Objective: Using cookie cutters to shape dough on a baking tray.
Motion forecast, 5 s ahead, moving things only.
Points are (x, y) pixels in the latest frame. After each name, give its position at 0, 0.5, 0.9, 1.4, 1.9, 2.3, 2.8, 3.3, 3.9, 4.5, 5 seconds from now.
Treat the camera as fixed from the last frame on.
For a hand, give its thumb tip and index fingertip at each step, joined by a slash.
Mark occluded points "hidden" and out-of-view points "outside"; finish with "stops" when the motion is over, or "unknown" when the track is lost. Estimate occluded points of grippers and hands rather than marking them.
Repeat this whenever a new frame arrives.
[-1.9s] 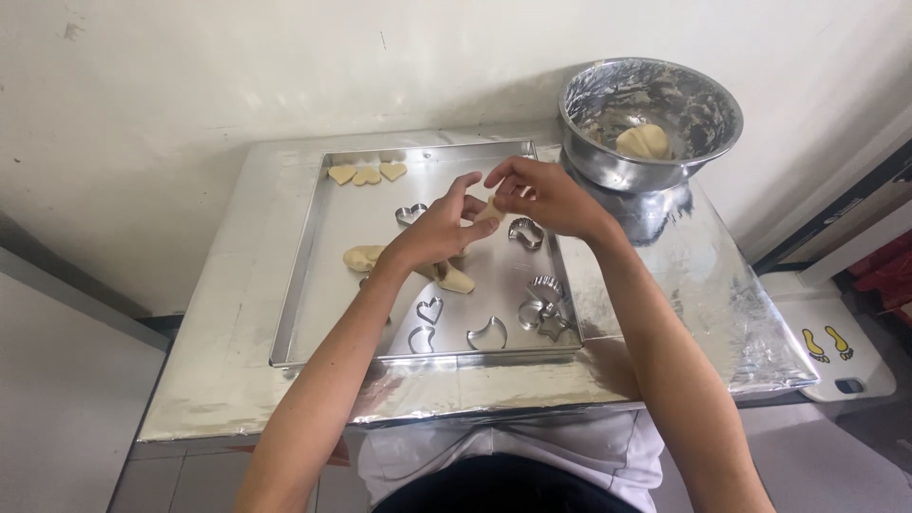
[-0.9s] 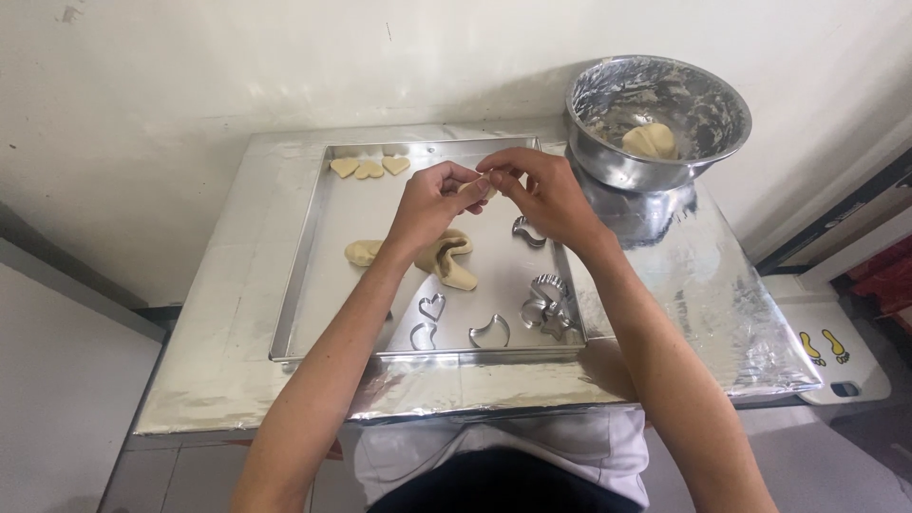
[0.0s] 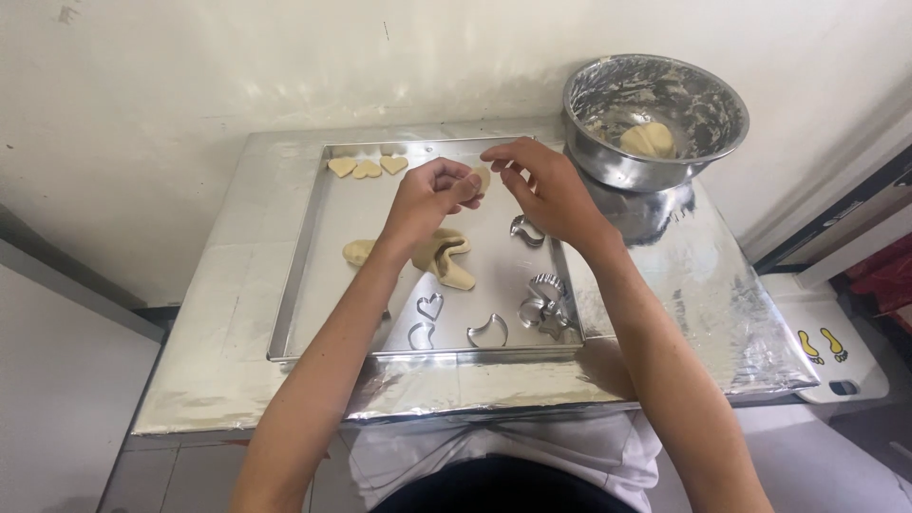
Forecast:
small heart-shaped dough piece: (480, 178) (468, 166) (463, 164) (452, 161) (449, 161) (449, 160) (452, 160) (455, 162) (474, 177) (467, 169) (464, 167)
left hand: (482, 179)/(472, 176) (473, 169)/(462, 161) (467, 168)/(456, 160) (460, 165)/(443, 148) (458, 163)/(440, 148) (461, 163)/(444, 142) (458, 162)/(443, 144) (457, 164)/(443, 147) (485, 186)/(473, 164) (476, 176)/(464, 154) (470, 171)/(457, 154)
right hand: (506, 172)/(481, 154) (499, 175)/(477, 149) (494, 183)/(476, 150) (483, 189)/(469, 146) (481, 196)/(465, 152) (478, 196)/(466, 153) (479, 193)/(468, 151) (479, 190)/(470, 160) (486, 172)/(486, 163) (490, 174)/(477, 152) (489, 183)/(472, 155)

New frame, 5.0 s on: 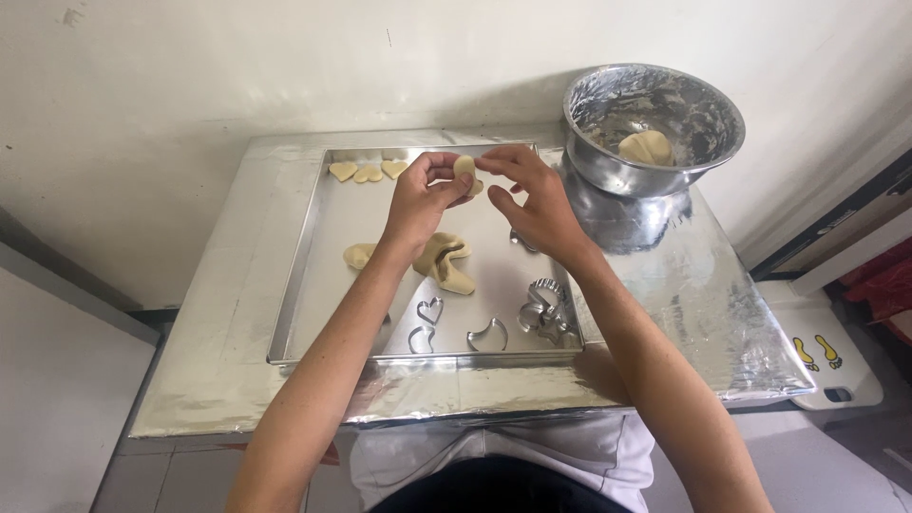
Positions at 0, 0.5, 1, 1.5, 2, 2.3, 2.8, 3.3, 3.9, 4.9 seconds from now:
small heart-shaped dough piece: (466, 171) (476, 191) (473, 178) (470, 178) (478, 191) (485, 181) (489, 178) (474, 194) (375, 212) (340, 217)
left hand: (472, 175)/(459, 158) (490, 198)/(471, 159) (479, 187)/(454, 150) (473, 180)/(440, 144) (485, 194)/(446, 140) (488, 200)/(471, 167) (487, 193)/(471, 166) (387, 134)/(372, 109) (306, 216)/(303, 209) (316, 220)/(313, 218)
right hand: (491, 187)/(474, 159) (487, 184)/(492, 157) (481, 187)/(485, 169) (487, 192)/(481, 159) (482, 186)/(479, 175) (486, 177)/(487, 168) (482, 183)/(487, 166) (474, 196)/(473, 180) (383, 215)/(378, 199) (348, 211)/(344, 198)

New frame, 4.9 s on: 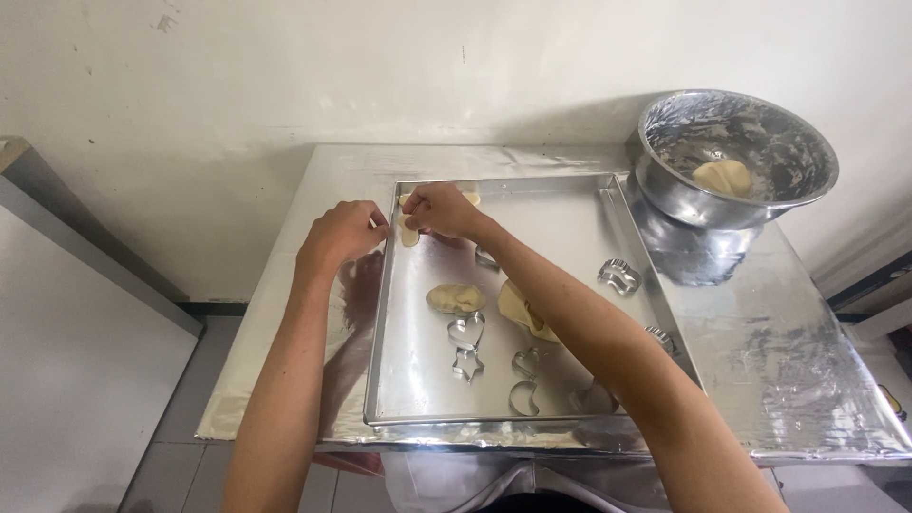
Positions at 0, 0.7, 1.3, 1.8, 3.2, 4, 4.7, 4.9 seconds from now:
small heart-shaped dough piece: (409, 232) (406, 227) (408, 228) (420, 210) stops
large lump of dough: (519, 308) (519, 308) (519, 308) (519, 308) (519, 308) (519, 308) (532, 300) (537, 295)
left hand: (382, 233)/(378, 229) (381, 235)/(377, 232) (382, 236)/(378, 233) (379, 235)/(377, 234) (411, 220)/(390, 202) (546, 290)/(509, 260) (529, 279)/(512, 257) (528, 266)/(514, 252)
right hand: (411, 225)/(407, 212) (410, 217)/(409, 206) (413, 227)/(410, 215) (429, 223)/(416, 219) (560, 294)/(551, 261) (555, 265)/(550, 253) (556, 261)/(551, 243) (556, 261)/(551, 242)

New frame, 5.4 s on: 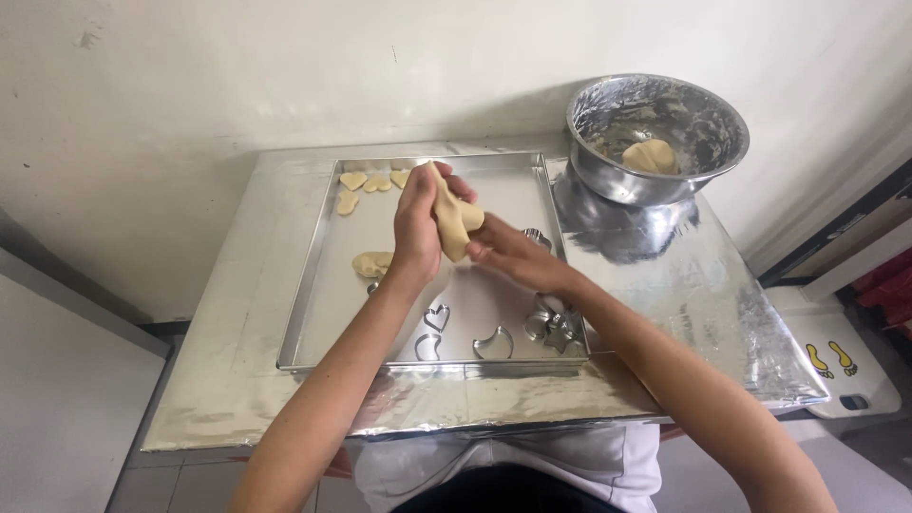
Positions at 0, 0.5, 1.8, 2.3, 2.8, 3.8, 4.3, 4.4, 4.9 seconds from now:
large lump of dough: (453, 218) (447, 237) (462, 245) (450, 205) (477, 216) (462, 207) (431, 213) (429, 217) (433, 223)
foot-shaped metal cookie cutter: (536, 239) (536, 239) (536, 239) (536, 239) (536, 239) (536, 239) (524, 242) (521, 241) (505, 287)
left hand: (424, 170)/(445, 172) (415, 162)/(441, 197) (471, 193)/(479, 197) (422, 171)/(441, 166) (462, 185)/(483, 189) (492, 214)/(482, 202) (448, 168)/(445, 197) (440, 162)/(437, 205) (426, 159)/(439, 212)
right hand: (468, 247)/(457, 223) (457, 280)/(440, 243) (498, 208)/(501, 192) (474, 239)/(475, 234) (483, 229)/(498, 227) (519, 188)/(537, 199) (512, 233)/(515, 229) (511, 242)/(515, 235) (496, 265)/(493, 253)

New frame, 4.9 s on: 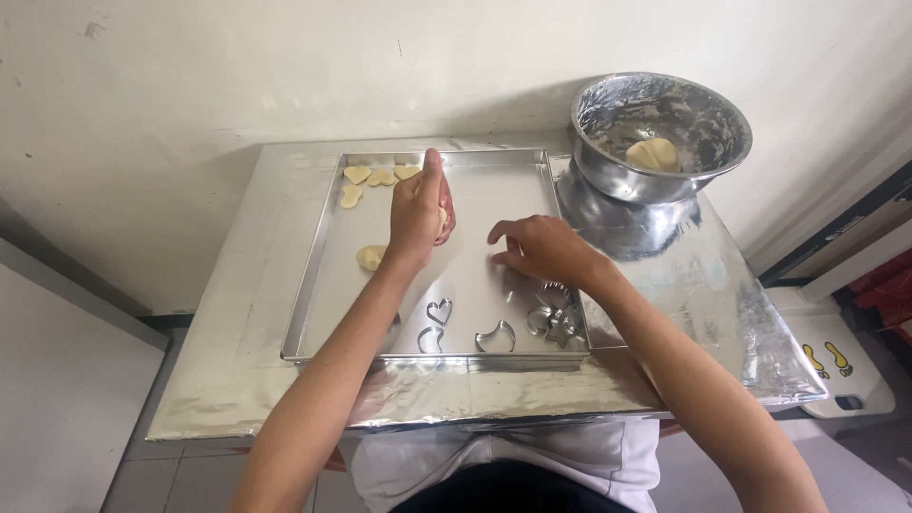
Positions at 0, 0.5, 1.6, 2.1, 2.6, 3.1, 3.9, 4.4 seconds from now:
large lump of dough: (440, 215) (458, 194) (532, 224) (473, 208) (450, 227) (455, 200) (537, 229) (532, 220)
left hand: (431, 153)/(443, 206) (416, 158)/(446, 162) (484, 181)/(488, 179) (469, 174)/(485, 190) (449, 165)/(469, 190) (423, 158)/(443, 165) (501, 190)/(490, 166) (502, 199)/(489, 189)
right hand: (499, 261)/(496, 248) (518, 182)/(472, 197) (556, 168)/(520, 223) (547, 177)/(495, 164) (562, 173)/(516, 161) (532, 187)/(495, 181) (554, 164)/(530, 226) (561, 166)/(526, 201)

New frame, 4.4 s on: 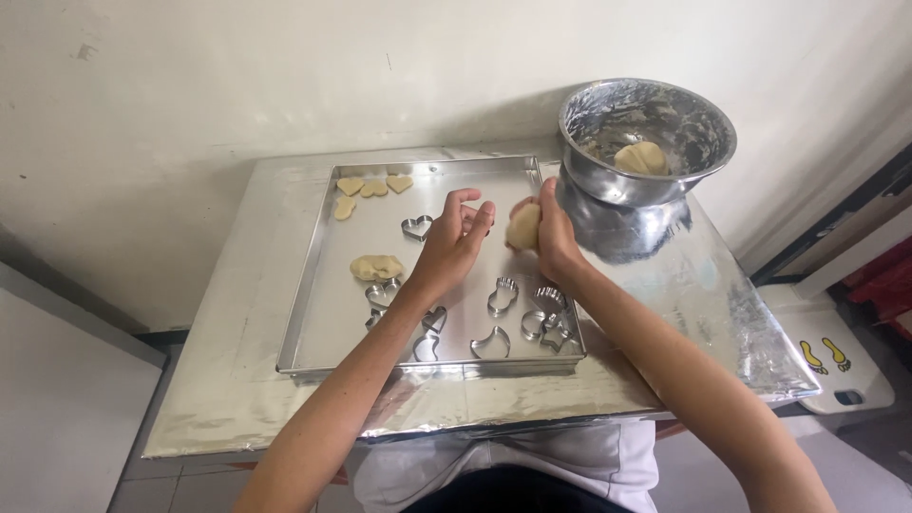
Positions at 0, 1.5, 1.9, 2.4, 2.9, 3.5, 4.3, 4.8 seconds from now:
large lump of dough: (523, 225) (441, 236) (438, 204) (511, 210) (525, 230) (507, 209) (460, 238) (448, 250)
left hand: (492, 206)/(479, 197) (450, 188)/(446, 228) (414, 164)/(440, 190) (527, 227)/(520, 203) (500, 210)/(489, 195) (479, 198)/(463, 212) (476, 202)/(482, 197) (440, 175)/(452, 237)
right hand: (549, 172)/(517, 207) (546, 177)/(513, 180) (512, 194)/(482, 196) (545, 179)/(484, 197) (532, 179)/(515, 211) (544, 182)/(515, 179) (529, 189)/(505, 173) (524, 192)/(496, 183)

